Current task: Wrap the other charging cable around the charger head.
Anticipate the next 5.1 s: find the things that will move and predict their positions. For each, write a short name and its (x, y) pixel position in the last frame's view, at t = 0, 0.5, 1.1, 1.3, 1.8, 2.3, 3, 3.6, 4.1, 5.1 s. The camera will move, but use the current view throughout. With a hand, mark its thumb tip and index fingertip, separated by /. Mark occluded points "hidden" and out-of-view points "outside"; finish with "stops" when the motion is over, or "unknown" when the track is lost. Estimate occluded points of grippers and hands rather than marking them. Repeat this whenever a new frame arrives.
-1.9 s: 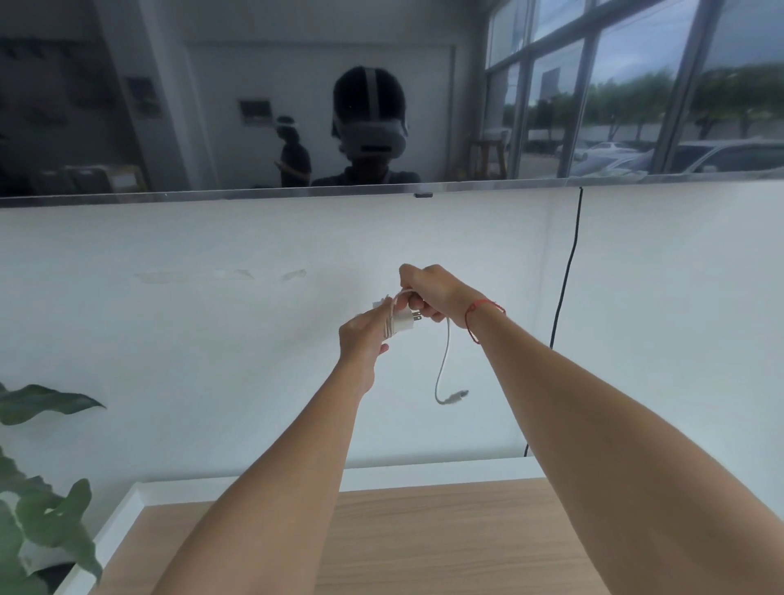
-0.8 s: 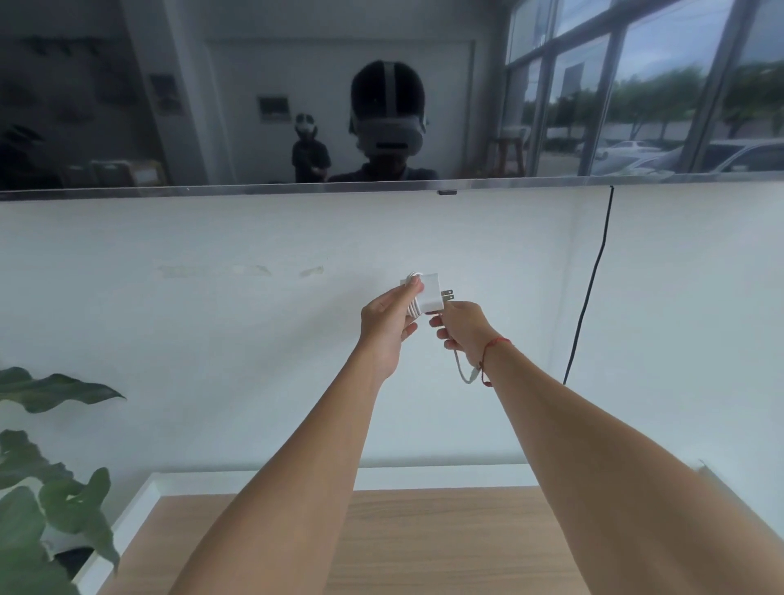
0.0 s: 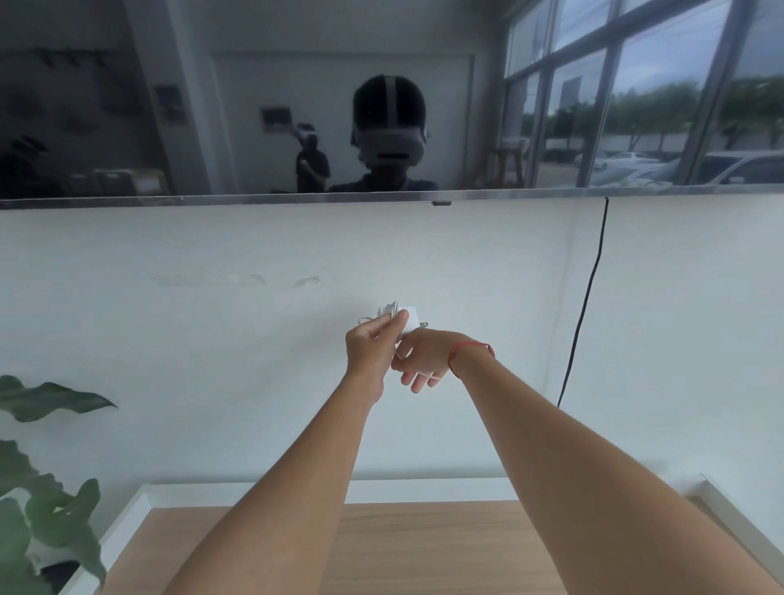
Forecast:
white charger with cable: (403, 319) (386, 322) (412, 326) (413, 325) (413, 316) (404, 298) (392, 343) (401, 533) (407, 559) (416, 562)
left hand: (406, 315)/(409, 321) (399, 316)/(404, 323) (400, 304)/(402, 319) (407, 302)/(406, 318) (413, 302)/(412, 309) (398, 286)/(403, 290) (402, 343)/(394, 337) (403, 526)/(408, 533) (412, 555)/(416, 562) (403, 570)/(428, 571)
right hand: (395, 359)/(392, 364) (406, 338)/(407, 355) (419, 299)/(414, 311) (417, 294)/(409, 298) (403, 282)/(415, 274) (418, 302)/(411, 290) (401, 360)/(391, 358) (404, 557)/(395, 552) (411, 585)/(403, 582) (430, 573)/outside

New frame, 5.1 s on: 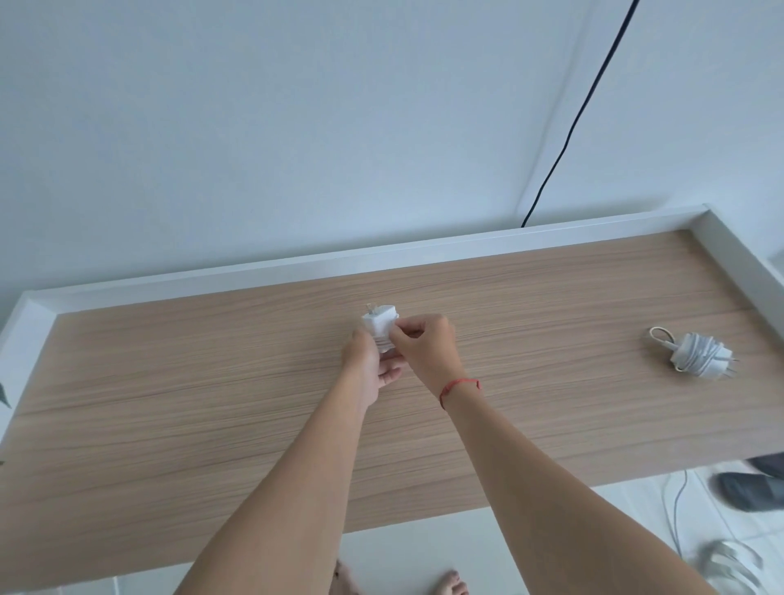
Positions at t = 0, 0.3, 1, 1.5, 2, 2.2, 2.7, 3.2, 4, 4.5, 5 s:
white charger with cable: (381, 328) (373, 350) (361, 357) (369, 363) (366, 363) (372, 356) (381, 357) stops
left hand: (367, 336)/(396, 333) (353, 347)/(369, 364) (386, 374)/(372, 331) (372, 355)/(376, 338) (368, 353)/(373, 334) (374, 348)/(379, 329) (383, 347)/(381, 325) (373, 356)/(380, 325) (362, 350)/(378, 336) (367, 356)/(373, 340) (376, 352)/(373, 338)
right hand: (397, 336)/(407, 355) (392, 353)/(402, 360) (381, 352)/(379, 364) (353, 341)/(375, 350) (363, 335)/(370, 349) (375, 335)/(382, 348) (372, 334)/(371, 344) (381, 346)/(374, 350) (380, 352)/(377, 354) (382, 350)/(381, 354) (377, 351)/(383, 350)

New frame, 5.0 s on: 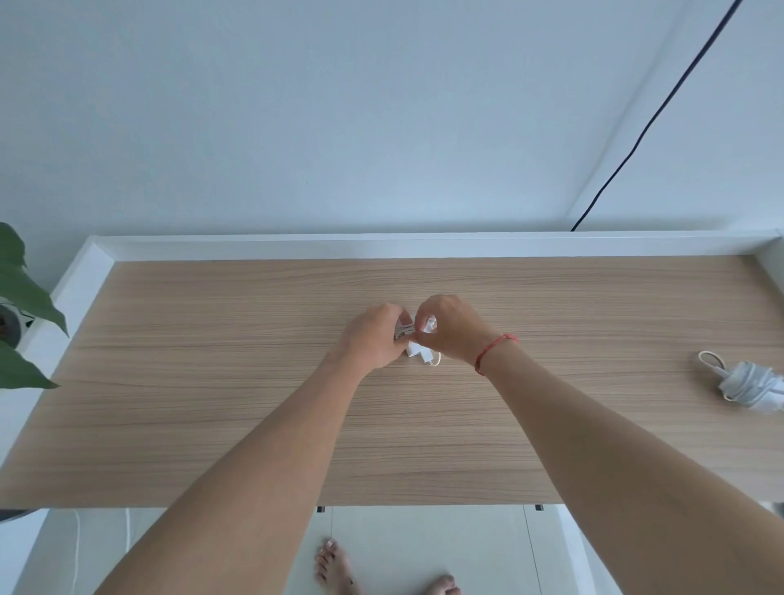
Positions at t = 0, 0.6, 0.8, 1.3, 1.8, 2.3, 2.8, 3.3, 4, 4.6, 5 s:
white charger with cable: (418, 340) (417, 337) (415, 336) (420, 337) (419, 336) (420, 336) (413, 336) (416, 340) (423, 338) (647, 362) (668, 362)
left hand: (410, 334)/(409, 321) (412, 338)/(412, 331) (414, 339)/(413, 329) (413, 337)/(410, 329) (412, 339)/(413, 330) (409, 334)/(411, 329) (407, 334)/(408, 323) (400, 329)/(431, 317) (422, 331)/(411, 324) (657, 360)/(642, 348) (668, 359)/(635, 347)
right hand: (412, 333)/(417, 334) (424, 341)/(423, 337) (420, 340)/(425, 332) (430, 334)/(424, 332) (427, 332)/(425, 334) (421, 331)/(427, 318) (414, 330)/(428, 325) (424, 328)/(426, 324) (440, 330)/(426, 327) (681, 358)/(663, 347) (706, 378)/(692, 379)

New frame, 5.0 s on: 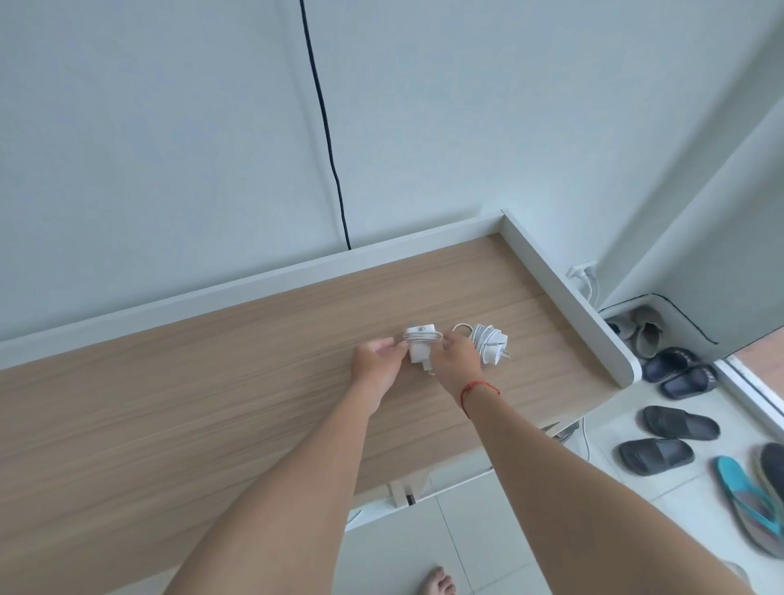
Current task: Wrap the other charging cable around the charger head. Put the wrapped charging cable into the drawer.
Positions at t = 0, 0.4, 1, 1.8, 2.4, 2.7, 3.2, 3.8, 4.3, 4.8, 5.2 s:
white charger with cable: (421, 343) (423, 346) (423, 346) (423, 346) (423, 346) (423, 346) (423, 346) (423, 346) (424, 341) (405, 347) (300, 395)
white charger with cable: (489, 343) (489, 343) (489, 343) (489, 343) (489, 343) (489, 343) (489, 343) (489, 343) (474, 342) (460, 344) (366, 379)
white drawer with wooden front: hidden (304, 493) (304, 493) (318, 503) (314, 509) (304, 504) (315, 523) (353, 555) stops
left hand: (405, 344)/(393, 340) (285, 438)/(273, 422) (190, 592)/outside (215, 573)/(236, 553) outside outside/(153, 590) outside (316, 403)/(320, 390) (446, 339)/(415, 314) (420, 351)/(405, 341) (310, 400)/(296, 384)
right hand: (439, 350)/(431, 354) (338, 434)/(354, 412) (279, 561)/(267, 580) (333, 525)/(318, 522) (377, 538)/(372, 538) (303, 561)/(326, 520) outside (377, 393)/(384, 392) (466, 362)/(470, 328) (452, 362)/(456, 332) (352, 409)/(362, 363)

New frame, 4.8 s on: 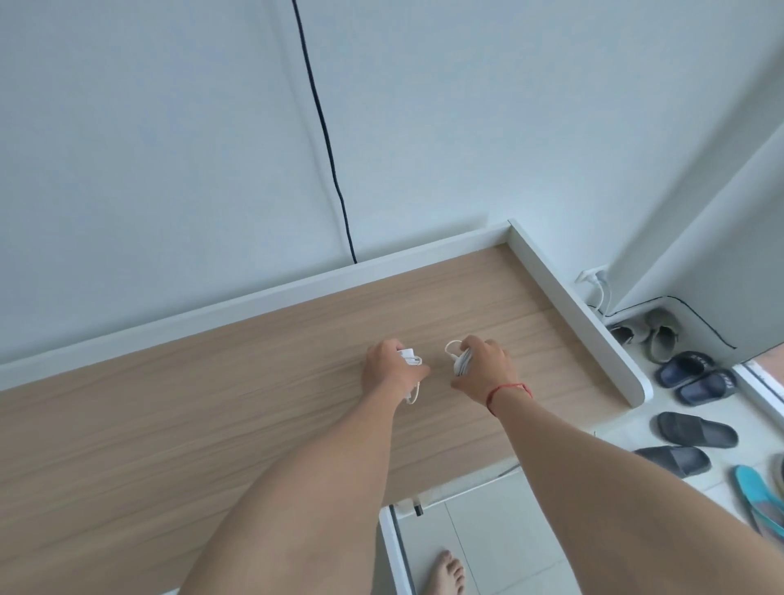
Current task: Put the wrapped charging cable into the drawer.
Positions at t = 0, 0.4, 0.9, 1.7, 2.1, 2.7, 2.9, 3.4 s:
white charger with cable: (409, 364) (303, 418) outside outside outside outside hidden hidden
white charger with cable: (464, 362) (367, 405) outside outside outside outside hidden hidden
white drawer with wooden front: (387, 564) (387, 564) (387, 564) (387, 564) (387, 564) (311, 557) (294, 538) (248, 580)
left hand: (423, 369)/(409, 358) (313, 425)/(300, 406) outside outside outside outside outside/(196, 542) (230, 548)/(223, 494)
right hand: (456, 381)/(461, 349) (355, 434)/(364, 387) outside outside outside outside outside/(279, 532) (259, 561)/(254, 480)

